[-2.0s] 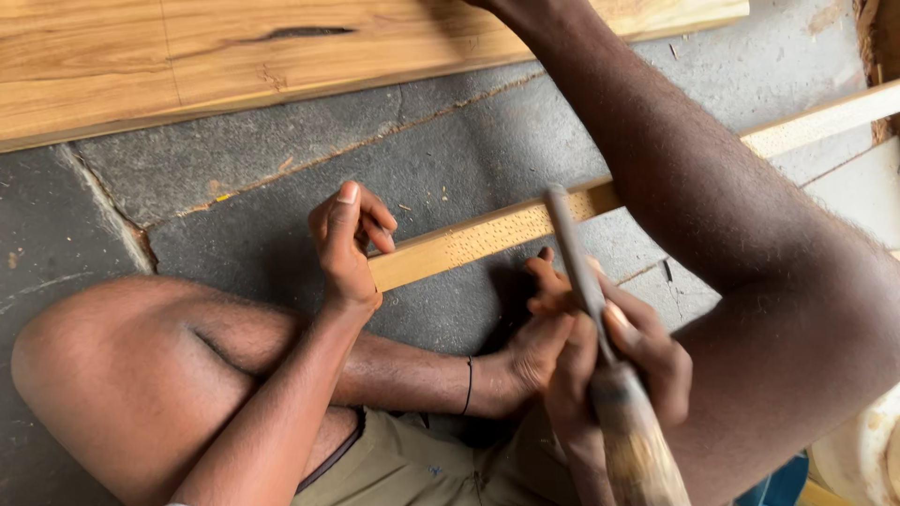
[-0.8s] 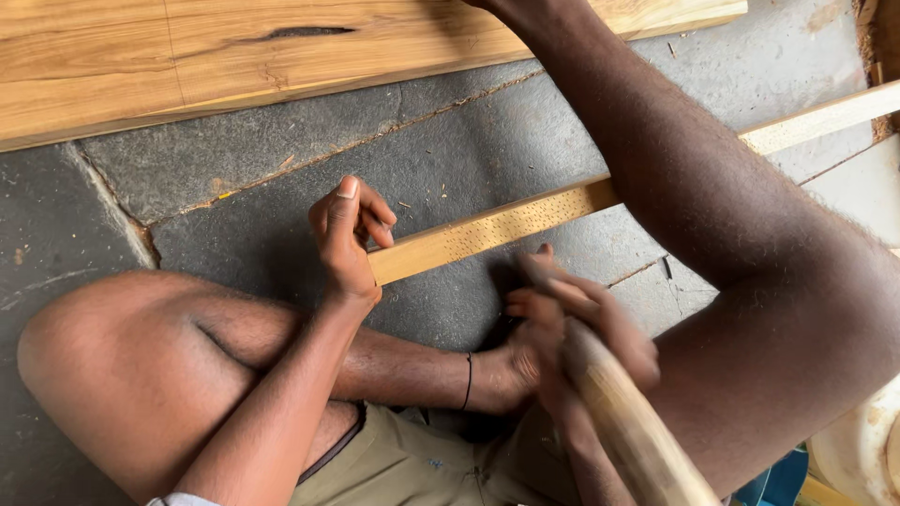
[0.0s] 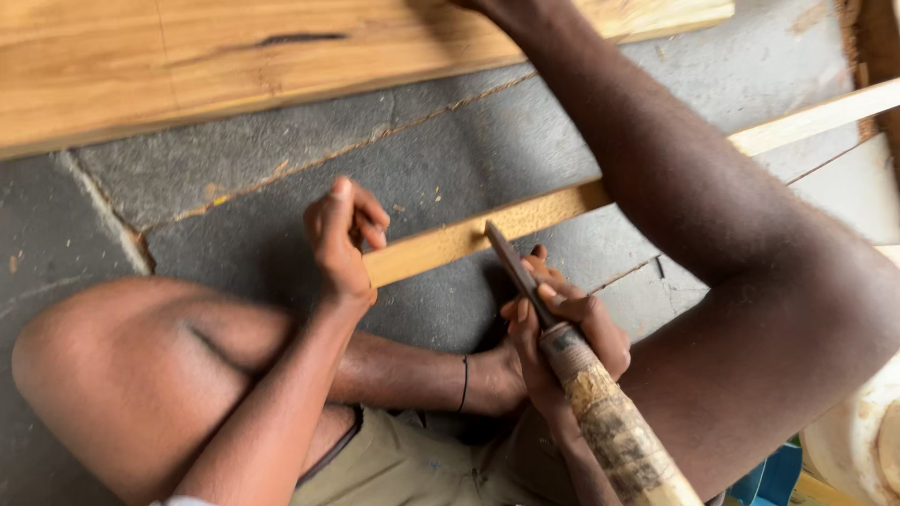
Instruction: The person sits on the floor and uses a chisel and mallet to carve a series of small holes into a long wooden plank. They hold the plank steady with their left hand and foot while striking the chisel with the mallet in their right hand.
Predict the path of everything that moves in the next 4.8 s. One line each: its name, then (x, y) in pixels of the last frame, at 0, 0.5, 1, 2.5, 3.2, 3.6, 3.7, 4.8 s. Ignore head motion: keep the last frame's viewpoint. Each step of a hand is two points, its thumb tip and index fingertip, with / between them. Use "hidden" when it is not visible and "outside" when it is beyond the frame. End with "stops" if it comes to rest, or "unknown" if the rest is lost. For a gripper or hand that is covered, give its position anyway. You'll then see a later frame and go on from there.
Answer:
chisel with wooden handle: (567, 351) (610, 341) hidden (675, 307) (664, 296) (689, 339) (688, 322) (666, 309)
long narrow dimpled wooden strip: (588, 197) (568, 186) (666, 185) (781, 133) (798, 161) (756, 142) (770, 127) (735, 157)
left hand: (337, 181)/(374, 219) (351, 172)/(379, 201) (451, 241)/(443, 232) (509, 260)/(471, 229) (473, 249)/(456, 212) (484, 281)/(457, 254) (488, 274)/(458, 247) (446, 253)/(453, 203)
right hand: (532, 298)/(560, 294) (560, 284)/(585, 277) (524, 107)/outside (625, 248)/(646, 247) (619, 234)/(626, 228) (641, 268)/(655, 267) (639, 258)/(652, 256) (614, 243)/(629, 243)

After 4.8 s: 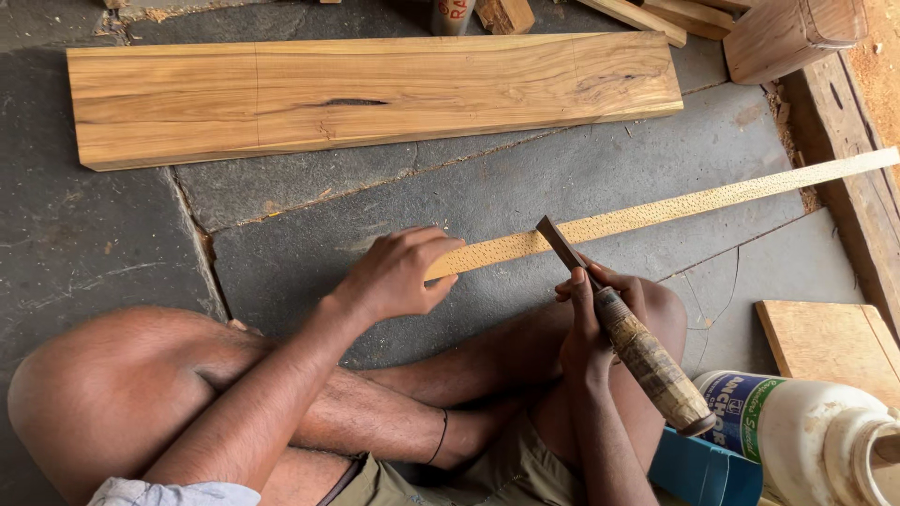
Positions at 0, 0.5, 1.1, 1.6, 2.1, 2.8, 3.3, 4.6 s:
chisel with wooden handle: (622, 323) (622, 322) (563, 369) (502, 376) (487, 385) (508, 383) (496, 373) (501, 373)
long narrow dimpled wooden strip: (661, 211) (651, 208) (620, 230) (605, 230) (594, 233) (591, 230) (597, 230) (600, 226)
left hand: (452, 280)/(459, 242) (383, 213)/(409, 233) (400, 231)/(419, 259) (400, 232)/(421, 265) (398, 232)/(418, 267) stops
right hand: (580, 272)/(592, 273) (583, 275)/(593, 272) (521, 333)/(528, 327) (466, 335)/(476, 335) (459, 337)/(467, 329) (472, 335)/(479, 318) (471, 326)/(479, 312) (475, 328)/(481, 315)

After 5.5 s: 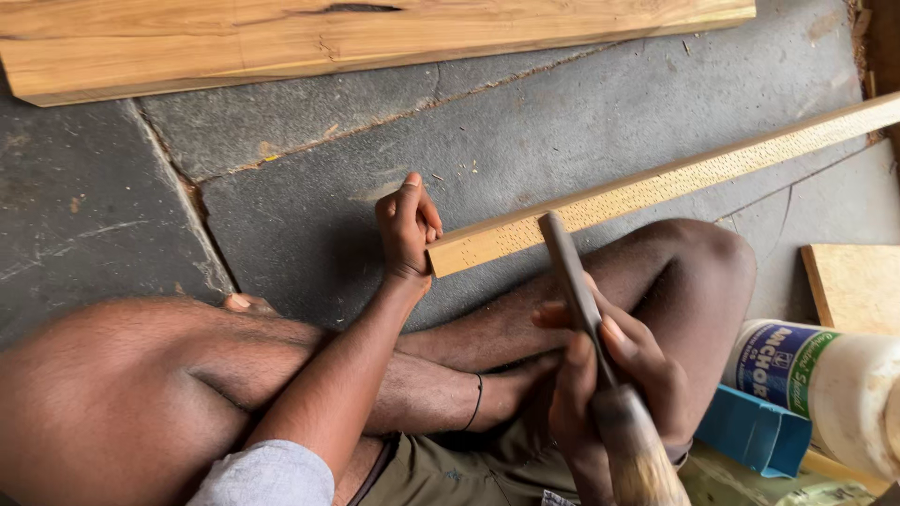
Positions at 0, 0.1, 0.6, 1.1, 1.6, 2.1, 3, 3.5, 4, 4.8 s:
chisel with wooden handle: (619, 408) (574, 392) (553, 367) (588, 370) (612, 394) (560, 358) (597, 367) (631, 395) (571, 357) (575, 348)
right hand: (558, 329)/(572, 312) (520, 320)/(535, 304) (508, 304)/(519, 295) (539, 307)/(562, 299) (559, 307)/(573, 298) (519, 303)/(528, 287) (553, 302)/(568, 294) (570, 317)/(584, 308) (529, 298)/(539, 291) (528, 285)/(542, 282)

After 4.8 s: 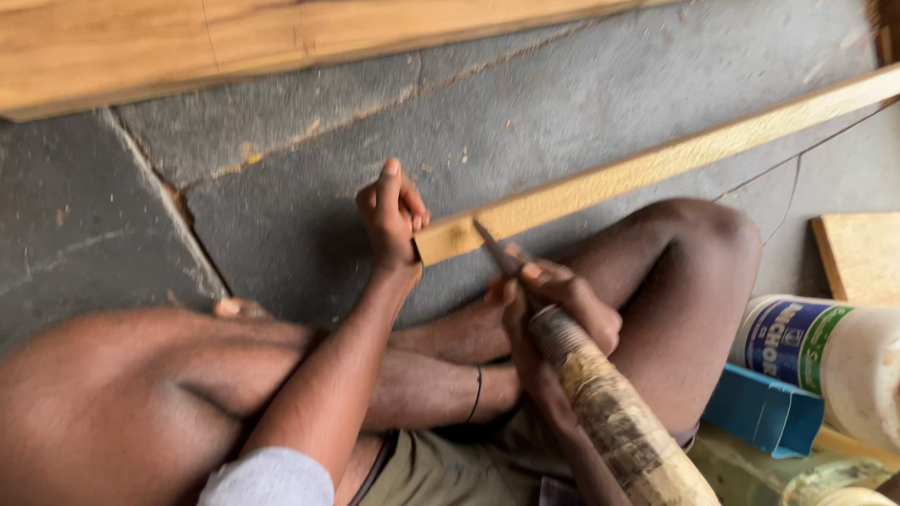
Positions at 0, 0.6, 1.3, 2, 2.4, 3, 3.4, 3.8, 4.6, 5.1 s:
chisel with wooden handle: (565, 344) (562, 339) (613, 377) (632, 399) (622, 398) (600, 353) (629, 377) (629, 369) (611, 357) (574, 347)
right hand: (515, 280)/(529, 276) (526, 287)/(545, 278) (559, 290)/(572, 276) (547, 290)/(565, 280) (563, 299)/(579, 291) (549, 293)/(578, 285) (590, 308)/(615, 296) (579, 294)/(600, 289) (553, 275)/(569, 259) (527, 292)/(543, 280)

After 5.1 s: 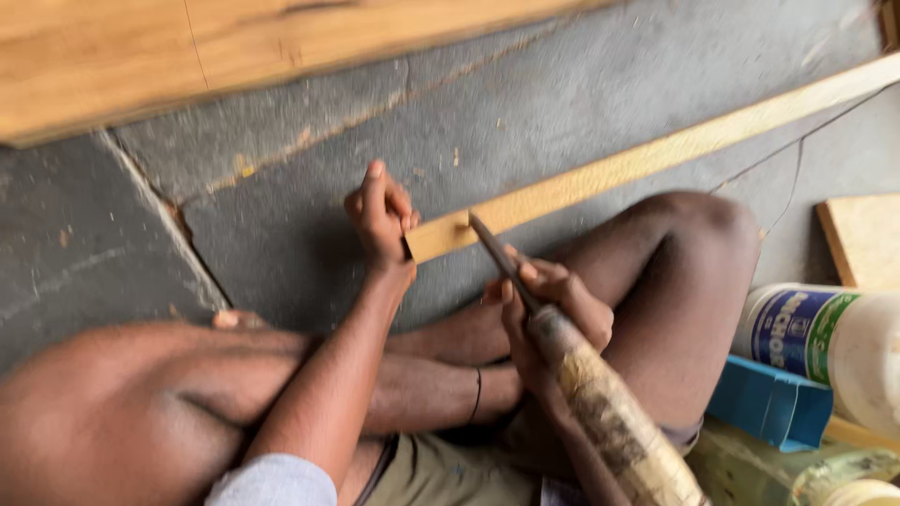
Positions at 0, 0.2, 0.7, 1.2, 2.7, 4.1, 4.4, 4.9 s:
chisel with wooden handle: (560, 342) (603, 375) (540, 356) (554, 340) (566, 327) (664, 340) (745, 372) (538, 394)
long narrow dimpled wooden strip: (654, 155) (657, 156) (651, 156) (653, 156) (648, 157) (669, 164) (700, 162) (657, 162)
left hand: (375, 166)/(393, 214) (376, 165)/(394, 214) (375, 163)/(392, 212) (376, 163)/(393, 211) (378, 158)/(395, 208) (385, 158)/(401, 197) (519, 225)/(515, 168) (532, 213)/(522, 200)
right hand: (512, 289)/(527, 276) (551, 299)/(572, 294) (496, 297)/(513, 295) (502, 282)/(522, 275) (501, 257)/(516, 253) (606, 272)/(624, 268) (684, 332)/(737, 300) (482, 329)/(501, 322)

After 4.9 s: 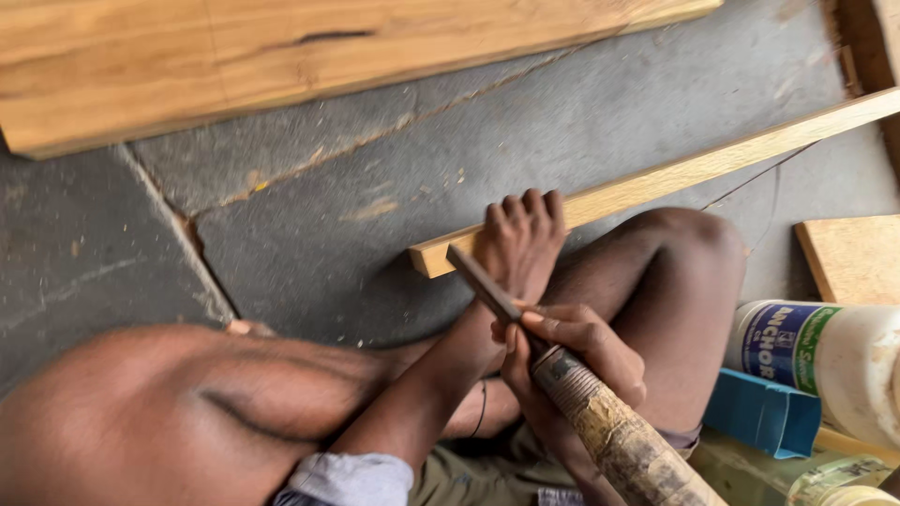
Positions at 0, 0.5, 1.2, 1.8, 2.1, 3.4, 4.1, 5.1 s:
chisel with wooden handle: (568, 382) (528, 386) (578, 429) (526, 392) (519, 384) (556, 400) (567, 392) (550, 375)
long narrow dimpled wooden strip: (661, 179) (635, 187) (631, 193) (629, 194) (627, 196) (617, 193) (624, 191) (633, 184)
left hand: (542, 226)/(534, 212) (547, 206)/(541, 219) (550, 210)/(541, 222) (551, 210)/(542, 225) (549, 212)/(541, 223) (547, 213)/(547, 207) (543, 209)/(543, 212) (556, 210)/(544, 209)
right hand: (512, 323)/(532, 315) (504, 328)/(506, 311) (497, 344)/(500, 326) (489, 337)/(509, 335) (478, 324)/(497, 321) (499, 323)/(526, 313) (521, 326)/(539, 316) (506, 327)/(529, 316)

